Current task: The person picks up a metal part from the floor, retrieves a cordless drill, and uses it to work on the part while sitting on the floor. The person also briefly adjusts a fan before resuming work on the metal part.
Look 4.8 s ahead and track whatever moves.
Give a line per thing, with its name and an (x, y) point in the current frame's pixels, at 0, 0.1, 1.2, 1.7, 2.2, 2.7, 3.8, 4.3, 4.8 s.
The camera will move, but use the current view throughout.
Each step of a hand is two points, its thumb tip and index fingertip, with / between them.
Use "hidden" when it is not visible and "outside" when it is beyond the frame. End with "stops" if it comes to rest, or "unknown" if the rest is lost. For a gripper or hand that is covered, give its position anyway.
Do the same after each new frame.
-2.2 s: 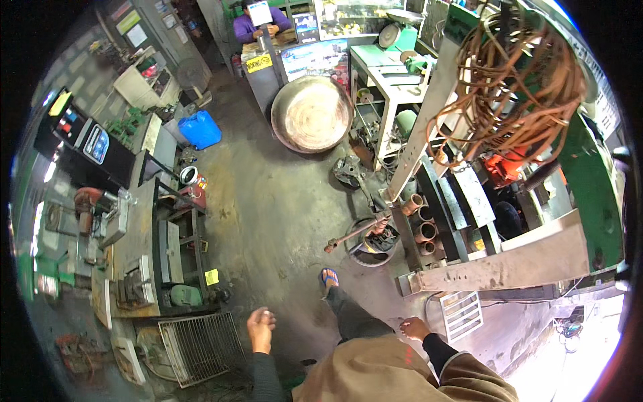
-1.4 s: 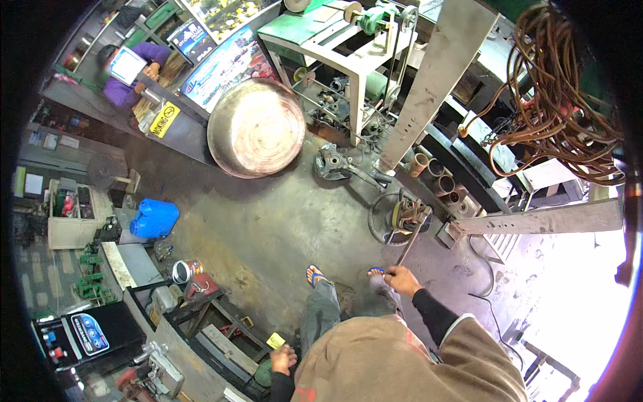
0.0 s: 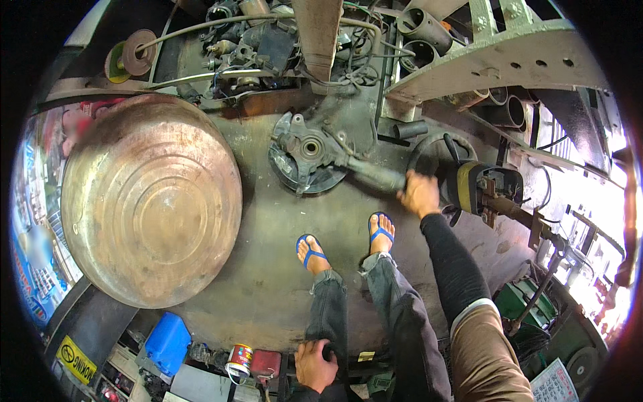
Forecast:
metal steering knuckle with hub: (320, 154) (317, 154) (313, 158) (311, 159) (314, 163) (313, 161) (331, 209) (410, 363) (425, 390)
left hand: (333, 353)/(328, 343) (333, 352)/(328, 342) (329, 350)/(326, 340) (328, 349)/(326, 340) (328, 349)/(327, 341) (330, 351)/(326, 341) (295, 342)/(294, 336) (218, 333)/(209, 319) (535, 336)/(535, 325)
right hand: (399, 195)/(409, 180) (391, 208)/(401, 194) (344, 233)/(352, 234) (339, 232)/(346, 238) (346, 237)/(350, 238) (342, 236)/(347, 237) (323, 269)/(329, 284) outside outside

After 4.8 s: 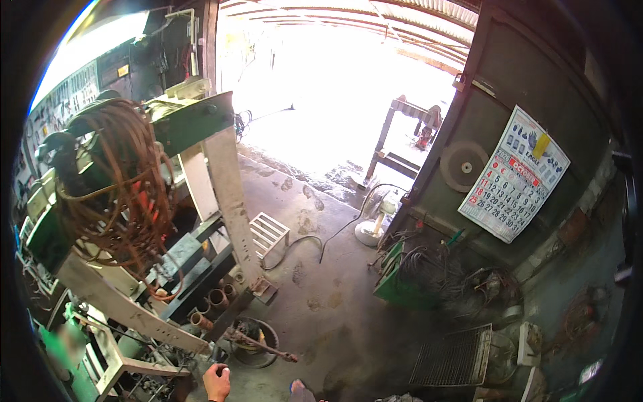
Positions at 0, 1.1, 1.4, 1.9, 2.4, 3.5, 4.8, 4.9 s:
metal steering knuckle with hub: (402, 398) hidden hidden (340, 241) (338, 201) (344, 172) (409, 207) (408, 208)
left hand: (225, 371)/(223, 369) (295, 184)/(292, 185) (277, 160)/(276, 161) (293, 140)/(294, 142) (326, 138)/(325, 140) (353, 145)/(352, 147) (378, 176)/(382, 180) (378, 176)/(381, 180)
right hand: outside (373, 262)/(372, 265) (367, 264)/(365, 266) (333, 249)/(332, 250) (323, 217)/(320, 216) (326, 179)/(325, 178) (394, 202)/(394, 204) (394, 203)/(394, 205)

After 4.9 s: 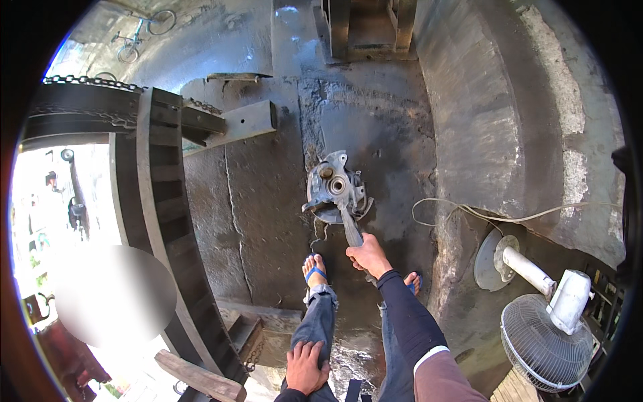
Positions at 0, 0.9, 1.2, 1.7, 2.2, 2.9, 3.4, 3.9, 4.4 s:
metal steering knuckle with hub: (339, 192) (355, 199) (359, 203) (359, 204) (355, 211) (355, 211) hidden hidden hidden
left hand: (327, 364)/(320, 342) (319, 365)/(315, 347) (313, 366)/(310, 347) (309, 365)/(307, 347) (307, 361)/(309, 344) (330, 373)/(330, 359) outside outside/(514, 398) outside
right hand: (348, 251)/(354, 246) (390, 260)/(396, 253) (395, 258)/(405, 246) (398, 259)/(409, 246) (402, 346)/(403, 342) outside outside outside outside

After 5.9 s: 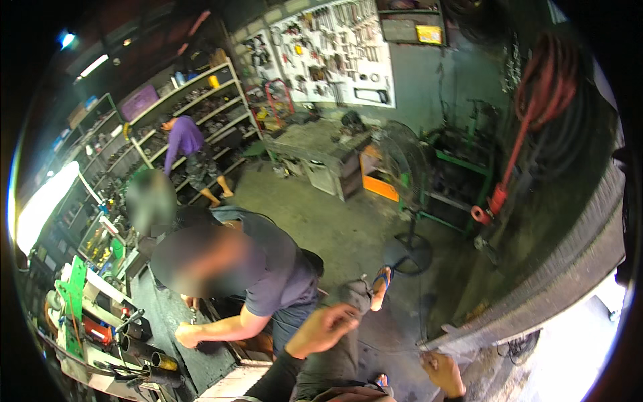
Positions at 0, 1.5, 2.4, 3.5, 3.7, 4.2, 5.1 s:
left hand: (357, 324)/(356, 316) (282, 218)/(283, 218) (285, 234)/(283, 238) (237, 185)/(237, 187) (233, 177)/(232, 178) (244, 147)/(244, 148) (265, 95)/(266, 95)
right hand: (422, 362)/(424, 355) (336, 193)/(340, 194) (317, 177)/(320, 179) (288, 149)/(289, 152) (286, 158)/(286, 160) (281, 156)/(281, 160) (282, 142)/(281, 144)

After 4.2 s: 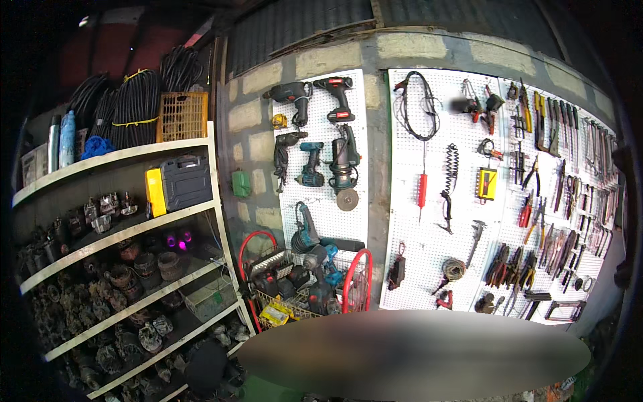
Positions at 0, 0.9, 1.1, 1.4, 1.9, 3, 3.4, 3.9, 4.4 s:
left hand: outside (346, 313)/(346, 309) (364, 335)/(366, 333) (321, 396)/(324, 394) outside outside outside outside outside

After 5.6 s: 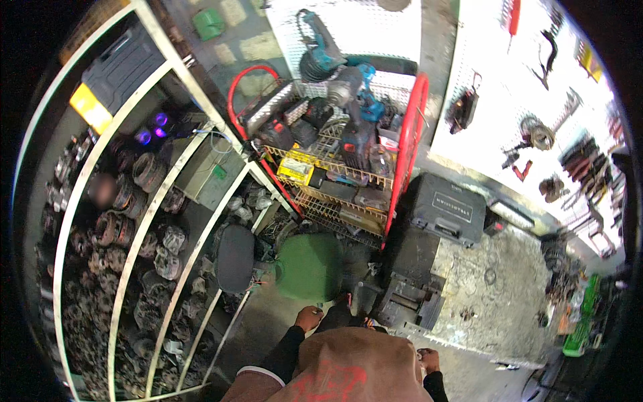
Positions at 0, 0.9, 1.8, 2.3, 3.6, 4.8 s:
left hand: (321, 313)/(319, 313) (321, 309)/(320, 316) (311, 326)/(306, 333) (317, 319)/(316, 321) (322, 259)/(321, 261) (321, 268)/(317, 270)
right hand: (421, 350)/(417, 352) (427, 344)/(422, 345) (414, 338)/(411, 338) (416, 343)/(412, 341) (396, 334)/(393, 335) (396, 336)/(392, 337)

